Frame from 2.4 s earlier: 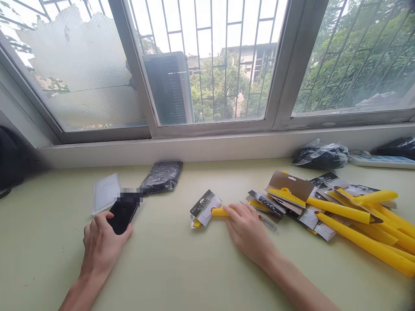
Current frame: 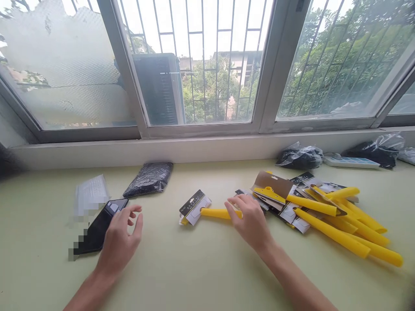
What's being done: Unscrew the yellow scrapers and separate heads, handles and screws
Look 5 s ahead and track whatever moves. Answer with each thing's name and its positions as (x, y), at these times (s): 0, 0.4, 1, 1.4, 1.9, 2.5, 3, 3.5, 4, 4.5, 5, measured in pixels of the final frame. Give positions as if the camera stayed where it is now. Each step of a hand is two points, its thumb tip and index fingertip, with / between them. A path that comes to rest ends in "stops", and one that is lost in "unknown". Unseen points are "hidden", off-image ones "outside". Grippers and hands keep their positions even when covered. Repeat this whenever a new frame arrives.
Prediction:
yellow scraper: (213, 213) (209, 215) (208, 215) (201, 214) (181, 196) (201, 218) (204, 227) (202, 223) (191, 205) stops
printed cardboard packaging sleeve: (195, 207) (197, 209) (199, 213) (213, 220) (224, 188) stops
small screwdriver: (252, 219) (252, 219) (252, 219) (252, 219) (250, 210) (247, 201) (212, 221) (206, 225) (205, 219) (206, 217) (205, 221)
left hand: (143, 214)/(142, 207) (191, 211)/(187, 207) (195, 210)/(190, 210) (197, 209)/(192, 210) (175, 196)/(170, 199) (194, 215)/(192, 208) (202, 222)/(201, 211) (200, 223)/(198, 207) (192, 213)/(187, 199) (192, 216)/(189, 203) (192, 214)/(189, 203)
right hand: (226, 207)/(225, 205) (220, 216)/(219, 216) (208, 230)/(208, 210) (225, 223)/(211, 205) (224, 202)/(230, 182) (247, 205)/(245, 207) (218, 219)/(214, 222) (208, 230)/(203, 229) (206, 218)/(205, 232) (209, 218)/(204, 227) (205, 219)/(205, 231)

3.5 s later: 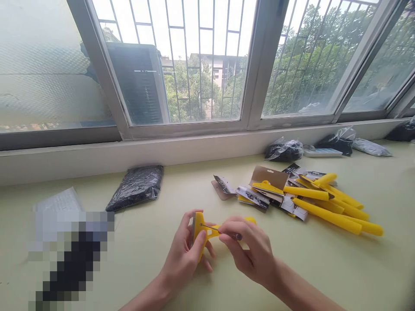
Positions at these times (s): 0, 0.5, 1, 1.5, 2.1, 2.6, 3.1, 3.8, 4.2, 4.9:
yellow scraper: (214, 230) (197, 210) stops
small screwdriver: (224, 232) (215, 225) (217, 222) (215, 227) (217, 225) (216, 225) (218, 224) stops
left hand: (210, 230)/(203, 212) (198, 220)/(190, 204) (198, 223)/(192, 209) (197, 221)/(192, 209) stops
right hand: (224, 236)/(220, 237) (215, 223)/(215, 238) (219, 223)/(214, 233) (214, 224)/(214, 238) (212, 228)/(217, 234) (211, 227)/(216, 231) (212, 224)/(215, 226) (215, 222)/(216, 223) (215, 221)/(214, 224) (217, 220)/(213, 225)

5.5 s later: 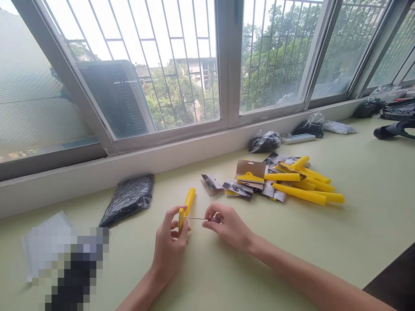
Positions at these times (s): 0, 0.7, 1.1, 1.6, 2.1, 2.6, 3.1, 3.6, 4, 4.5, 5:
left hand: (189, 220)/(184, 210) (189, 224)/(194, 209) stops
right hand: (203, 223)/(206, 224) (206, 216)/(209, 227) (206, 216)/(210, 225) (207, 214)/(210, 222) (207, 214)/(209, 222) (207, 215)/(209, 223) (206, 216)/(207, 224) (206, 214)/(209, 221) (206, 216)/(208, 219) (206, 215)/(208, 220) (207, 212)/(209, 222)

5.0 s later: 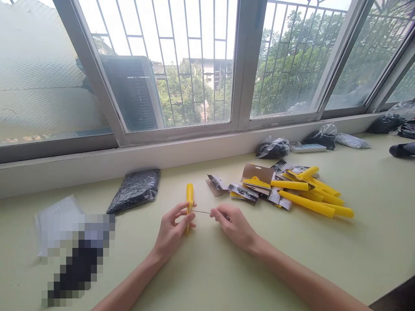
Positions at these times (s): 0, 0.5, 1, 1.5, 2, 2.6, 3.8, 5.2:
left hand: (195, 214)/(197, 206) (192, 212)/(194, 203) (192, 210)/(195, 204) (191, 211)/(194, 204) (192, 212)/(194, 204) (193, 213)/(187, 206) (194, 213)/(186, 211) (194, 214)/(188, 210)

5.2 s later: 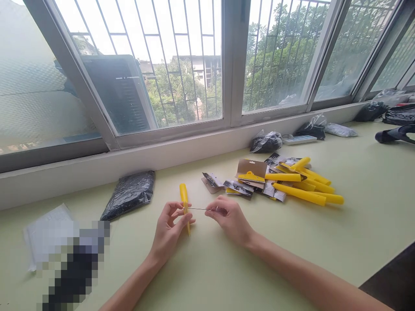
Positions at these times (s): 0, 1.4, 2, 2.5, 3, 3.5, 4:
yellow scraper: (185, 204) (186, 204) (186, 205) (186, 205) (184, 203) (179, 204) (162, 200)
small screwdriver: (207, 209) (208, 207) (209, 208) (209, 209) (211, 203) (210, 207) (169, 275)
tiny metal screw: hidden hidden hidden hidden (169, 269) (169, 269) (161, 260)
left hand: (190, 214)/(184, 210) (191, 215)/(185, 208) (192, 215)/(186, 209) (191, 215)/(185, 209) (188, 211)/(186, 201) (191, 214)/(190, 205) (167, 201)/(165, 192)
right hand: (206, 211)/(206, 214) (209, 206)/(210, 211) (210, 208)/(209, 212) (209, 207)/(210, 215) (210, 206)/(213, 212) (210, 208)/(213, 216) (172, 271)/(166, 268)

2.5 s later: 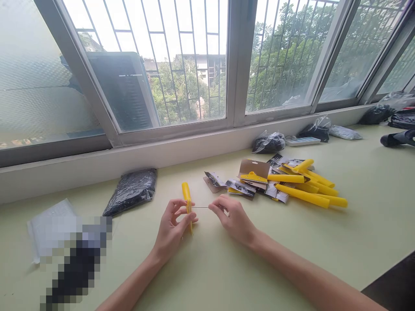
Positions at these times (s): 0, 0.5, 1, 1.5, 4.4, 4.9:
yellow scraper: (188, 203) (186, 201) (181, 202) (165, 197) (170, 195) (166, 195)
small screwdriver: (211, 207) (213, 202) (211, 206) (171, 271) hidden (191, 206)
tiny metal screw: hidden (171, 266) (171, 266) (162, 257) (200, 202) hidden
left hand: (194, 213)/(187, 207) (190, 209)/(188, 200) (192, 213)/(192, 203) (169, 198)/(167, 190) (172, 205)/(157, 190) (167, 205)/(157, 190)
right hand: (211, 206)/(212, 213) (212, 205)/(215, 211) (212, 207)/(214, 214) (174, 267)/(167, 265) unknown

